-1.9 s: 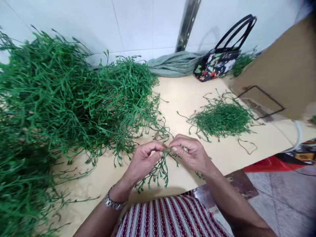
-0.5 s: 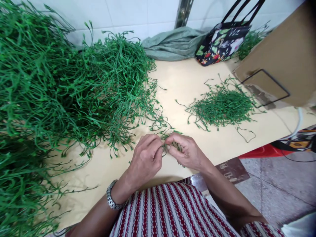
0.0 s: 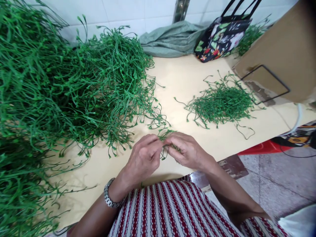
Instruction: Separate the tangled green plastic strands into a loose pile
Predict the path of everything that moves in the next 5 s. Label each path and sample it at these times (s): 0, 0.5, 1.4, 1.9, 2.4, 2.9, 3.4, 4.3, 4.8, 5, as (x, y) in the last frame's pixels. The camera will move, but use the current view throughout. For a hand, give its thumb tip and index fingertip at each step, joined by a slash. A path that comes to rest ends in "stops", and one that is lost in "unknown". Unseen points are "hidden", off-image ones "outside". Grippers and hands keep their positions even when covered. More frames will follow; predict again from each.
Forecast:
small bunch of green plastic strands: (165, 142) (167, 141) (163, 154) (163, 144) (166, 138) (176, 143) (173, 145) (159, 150) (159, 157) (157, 157)
left hand: (159, 145)/(163, 154) (157, 150)/(161, 161) (159, 144)/(171, 142) (159, 146)/(165, 148) (153, 159)/(164, 167) (147, 155)/(154, 156) (145, 160)/(155, 158) (155, 147)/(160, 145) (158, 148)/(157, 156) (157, 145)/(156, 152)
right hand: (168, 147)/(166, 148) (173, 148)/(173, 157) (162, 146)/(160, 144) (164, 146)/(164, 148) (177, 158)/(175, 163) (213, 106)/(212, 101) (167, 136)/(167, 139) (163, 147)/(161, 149) (165, 150)/(163, 155) (166, 148)/(162, 151)

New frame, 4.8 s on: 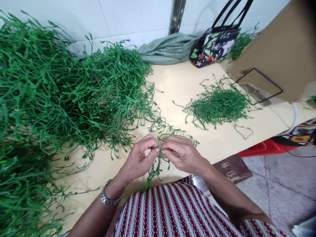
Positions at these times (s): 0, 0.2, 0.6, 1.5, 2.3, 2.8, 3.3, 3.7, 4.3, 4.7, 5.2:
small bunch of green plastic strands: (159, 157) (157, 157) (160, 153) (162, 153) (161, 156) (159, 153) (162, 154) (160, 155) (161, 153) (162, 151) (164, 151)
left hand: (158, 148)/(157, 156) (157, 145)/(155, 152) (161, 148)/(163, 153) (161, 150)/(160, 157) (162, 151)/(154, 163) (160, 152)/(162, 153) (159, 149)/(164, 149) (162, 151)/(163, 153) (159, 147)/(162, 155) (158, 148)/(164, 150) (160, 153)/(160, 162)
right hand: (165, 149)/(163, 154) (165, 147)/(162, 150) (163, 151)/(165, 154) (170, 150)/(169, 156) (170, 152)/(172, 160) (167, 146)/(166, 151) (164, 148)/(161, 150) (162, 151)/(161, 152) (167, 148)/(165, 151) (167, 147)/(165, 150) (171, 155)/(174, 156)

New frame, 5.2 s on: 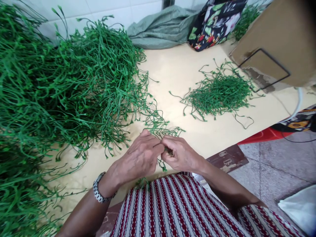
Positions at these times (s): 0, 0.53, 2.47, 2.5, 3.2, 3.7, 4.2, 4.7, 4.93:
small bunch of green plastic strands: (160, 148) (160, 148) (169, 138) (171, 140) (173, 140) (166, 143) (161, 141) (163, 145) (163, 145)
left hand: (156, 150)/(156, 160) (156, 146)/(158, 154) (156, 149)/(157, 157) (156, 149)/(157, 157) (161, 139)/(165, 144) (151, 135)/(155, 131) (152, 137)/(154, 122) (156, 138)/(158, 139) (153, 139)/(155, 145)
right hand: (168, 151)/(171, 153) (167, 149)/(166, 152) (202, 165)/(195, 158) (201, 155)/(196, 152) (207, 92)/(201, 90) (224, 87)/(223, 78) (165, 132)/(161, 136) (163, 135)/(159, 136) (161, 141)/(158, 140)

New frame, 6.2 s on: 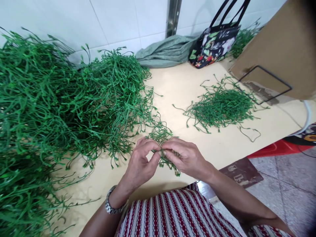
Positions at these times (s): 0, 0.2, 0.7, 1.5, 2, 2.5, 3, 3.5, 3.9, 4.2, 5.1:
small bunch of green plastic strands: (166, 153) (166, 158) (169, 161) (168, 163) (167, 162) (164, 165) (161, 158) (167, 154) (165, 156) (166, 153) (176, 149)
left hand: (158, 151)/(161, 155) (158, 151)/(161, 155) (158, 154)/(161, 161) (164, 158)/(162, 163) (158, 154)/(159, 160) (159, 160)/(154, 171) (159, 159)/(155, 167) (156, 155)/(156, 160) (159, 154)/(161, 155) (158, 152)/(161, 157) (170, 184)/(165, 195)
right hand: (168, 151)/(162, 152) (163, 156)/(162, 153) (167, 156)/(165, 159) (164, 155)/(163, 157) (166, 153)/(167, 158) (167, 159)/(168, 164) (173, 158)/(174, 162) (209, 107)/(208, 101) (162, 156)/(156, 151) (167, 152)/(167, 155) (175, 193)/(177, 186)

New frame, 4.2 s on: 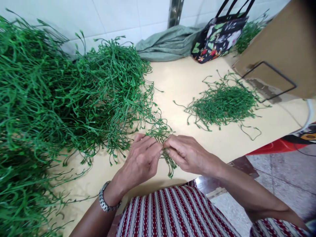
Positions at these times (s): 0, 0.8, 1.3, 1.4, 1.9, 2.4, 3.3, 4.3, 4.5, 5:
small bunch of green plastic strands: (166, 151) (177, 147) (173, 149) (175, 144) (168, 143) (162, 138) (165, 142) (165, 140) (166, 138) (167, 136)
left hand: (158, 150)/(161, 155) (171, 184)/(165, 194) (150, 155)/(163, 153) (154, 151)/(164, 151) (154, 146)/(159, 140) (153, 146)/(151, 127) (164, 155)/(166, 161) (166, 150)/(165, 161) (165, 152)/(163, 161) (166, 163)/(160, 174)
right hand: (168, 150)/(168, 153) (176, 192)/(178, 184) (216, 126)/(206, 128) (223, 101)/(217, 98) (217, 103)/(219, 101) (168, 152)/(165, 146) (172, 152)/(175, 156) (168, 152)/(172, 154) (171, 151)/(169, 151) (178, 173)/(183, 179)

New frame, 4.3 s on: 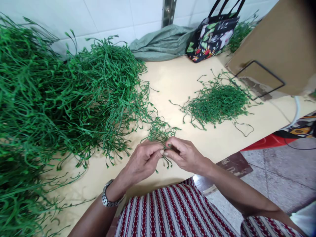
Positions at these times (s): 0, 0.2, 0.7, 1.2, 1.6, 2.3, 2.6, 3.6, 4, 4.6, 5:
left hand: (162, 150)/(162, 161) (162, 151)/(160, 161) (163, 163)/(157, 174) (157, 145)/(163, 147) (161, 150)/(167, 149) (159, 148)/(161, 153) (157, 152)/(160, 159) (161, 158)/(155, 171) (160, 159)/(160, 172) (163, 155)/(163, 159) (160, 154)/(160, 161)
right hand: (165, 152)/(169, 153) (167, 151)/(165, 150) (175, 172)/(180, 178) (210, 108)/(209, 104) (169, 146)/(166, 146) (167, 151)/(161, 145) (164, 156)/(157, 146) (168, 158)/(172, 162) (170, 158)/(175, 166) (169, 149)/(170, 155) (166, 155)/(162, 156)

